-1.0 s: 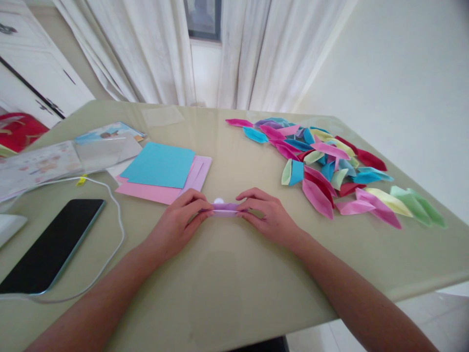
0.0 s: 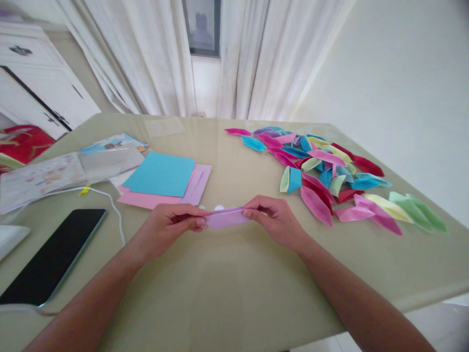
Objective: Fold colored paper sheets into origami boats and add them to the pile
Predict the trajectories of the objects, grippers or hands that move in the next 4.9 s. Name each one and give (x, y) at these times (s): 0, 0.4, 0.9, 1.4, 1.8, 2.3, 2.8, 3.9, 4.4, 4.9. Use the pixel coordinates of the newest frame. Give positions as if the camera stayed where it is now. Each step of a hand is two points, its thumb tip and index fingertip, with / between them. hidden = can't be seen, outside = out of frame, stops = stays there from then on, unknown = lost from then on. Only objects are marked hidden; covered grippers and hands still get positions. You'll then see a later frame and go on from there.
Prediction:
lavender origami boat: (226, 218) (224, 216) (219, 238) (227, 244) (235, 240) (231, 244) (231, 244) (224, 208) (378, 155) hidden
left hand: (207, 221)/(211, 216) (201, 205)/(203, 208) (227, 248)/(229, 226) (222, 252)/(226, 235) (227, 249)/(233, 240) (226, 246)/(236, 239) (227, 242)/(233, 235) (202, 209)/(202, 206) (194, 203)/(199, 199) (192, 203)/(194, 192)
right hand: (243, 212)/(243, 216) (247, 209)/(242, 215) (241, 229)/(227, 234) (237, 247)/(235, 246) (234, 255)/(232, 249) (235, 245)/(233, 248) (231, 238)/(229, 240) (250, 207)/(244, 208) (366, 163)/(364, 159) unknown

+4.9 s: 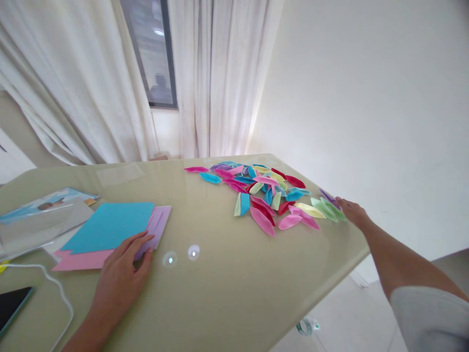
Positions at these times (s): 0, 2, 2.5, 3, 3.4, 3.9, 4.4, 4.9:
lavender origami boat: hidden (331, 186) (255, 227) (252, 232) (249, 232) (272, 168) (263, 166) (263, 166)
stack of colored paper with blue top sheet: (112, 230) (112, 230) (112, 230) (112, 230) (112, 230) (112, 230) (130, 227) (131, 227)

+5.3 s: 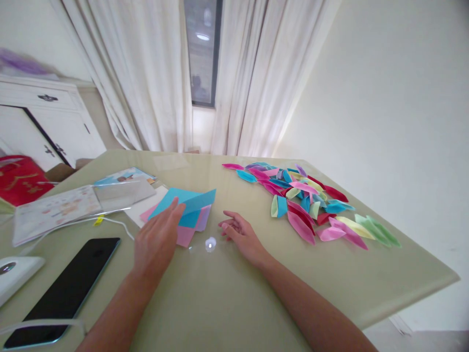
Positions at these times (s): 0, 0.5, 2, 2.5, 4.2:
stack of colored paper with blue top sheet: (182, 208) (177, 207) (176, 204) (172, 203) (173, 202)
left hand: (171, 220)/(184, 204) (196, 231)/(195, 216) (188, 213)/(186, 214) (181, 209)/(185, 214) (193, 217)/(193, 212)
right hand: (223, 223)/(222, 212) (221, 231)/(219, 220) (218, 237)/(213, 227) (192, 204)/(193, 203) unknown

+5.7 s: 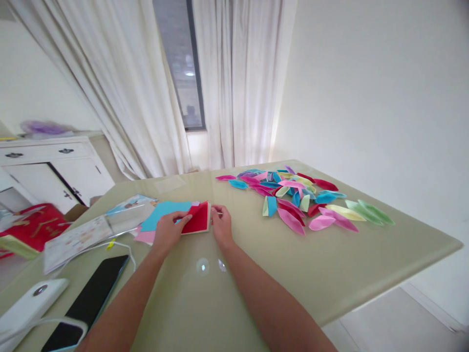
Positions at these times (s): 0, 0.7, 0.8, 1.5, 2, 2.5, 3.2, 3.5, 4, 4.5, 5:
red paper sheet: (196, 218) (226, 256) (226, 257) (223, 248) (225, 250) (225, 249) (226, 251) (226, 253) (226, 254) stops
left hand: (188, 213)/(188, 216) (205, 273)/(214, 271) (206, 269)/(215, 264) (203, 256)/(202, 237) (208, 260)/(212, 254) (208, 260)/(212, 255) (208, 261)/(213, 256) (209, 264)/(213, 259) (208, 264)/(213, 260) (208, 269)/(212, 264) (206, 265)/(206, 251)
right hand: (213, 207)/(211, 206) (243, 256)/(233, 252) (243, 259)/(233, 258) (235, 243)/(243, 250) (237, 245)/(242, 246) (237, 239)/(243, 244) (237, 242)/(242, 243) (239, 243)/(242, 243) (240, 241)/(243, 242) (240, 243)/(244, 243) (239, 244)/(236, 240)

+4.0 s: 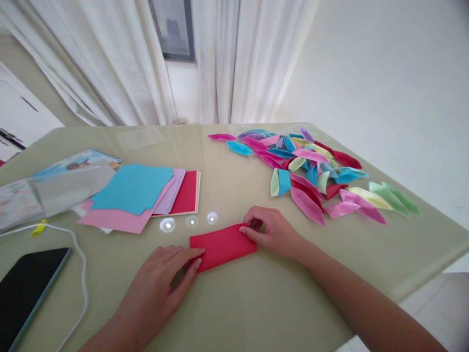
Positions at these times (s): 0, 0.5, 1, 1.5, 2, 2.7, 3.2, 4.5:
red paper sheet: (224, 246) (223, 248) (223, 248) (221, 250) (204, 251) (204, 261) (194, 248) (191, 248)
left hand: (198, 263)/(204, 253) (197, 266)/(203, 257) (194, 258)/(195, 238) (194, 253)/(195, 244) (181, 243)/(187, 239) (179, 247)/(180, 247) (153, 234)/(153, 233) (148, 236)/(146, 233)
right hand: (242, 229)/(246, 230) (242, 230)/(248, 231) (241, 232)/(236, 226) (224, 248)/(226, 234) (205, 248)/(221, 253) (207, 253)/(227, 262) (216, 232)/(234, 246) (215, 237)/(223, 246)

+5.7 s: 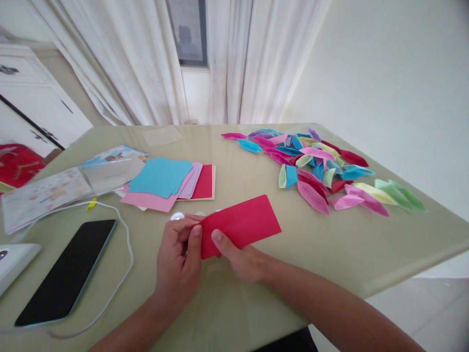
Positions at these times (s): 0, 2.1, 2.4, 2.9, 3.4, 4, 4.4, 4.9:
red paper sheet: (239, 225) (199, 204) (198, 201) (201, 214) (197, 212) (216, 223) (212, 215) (222, 218)
right hand: (210, 229)/(186, 221) (223, 213)/(225, 227) (221, 213)/(220, 224) (224, 210)/(231, 230) (227, 208)/(239, 230) (223, 211)/(226, 217) (223, 209)/(224, 213) (230, 203)/(230, 202)

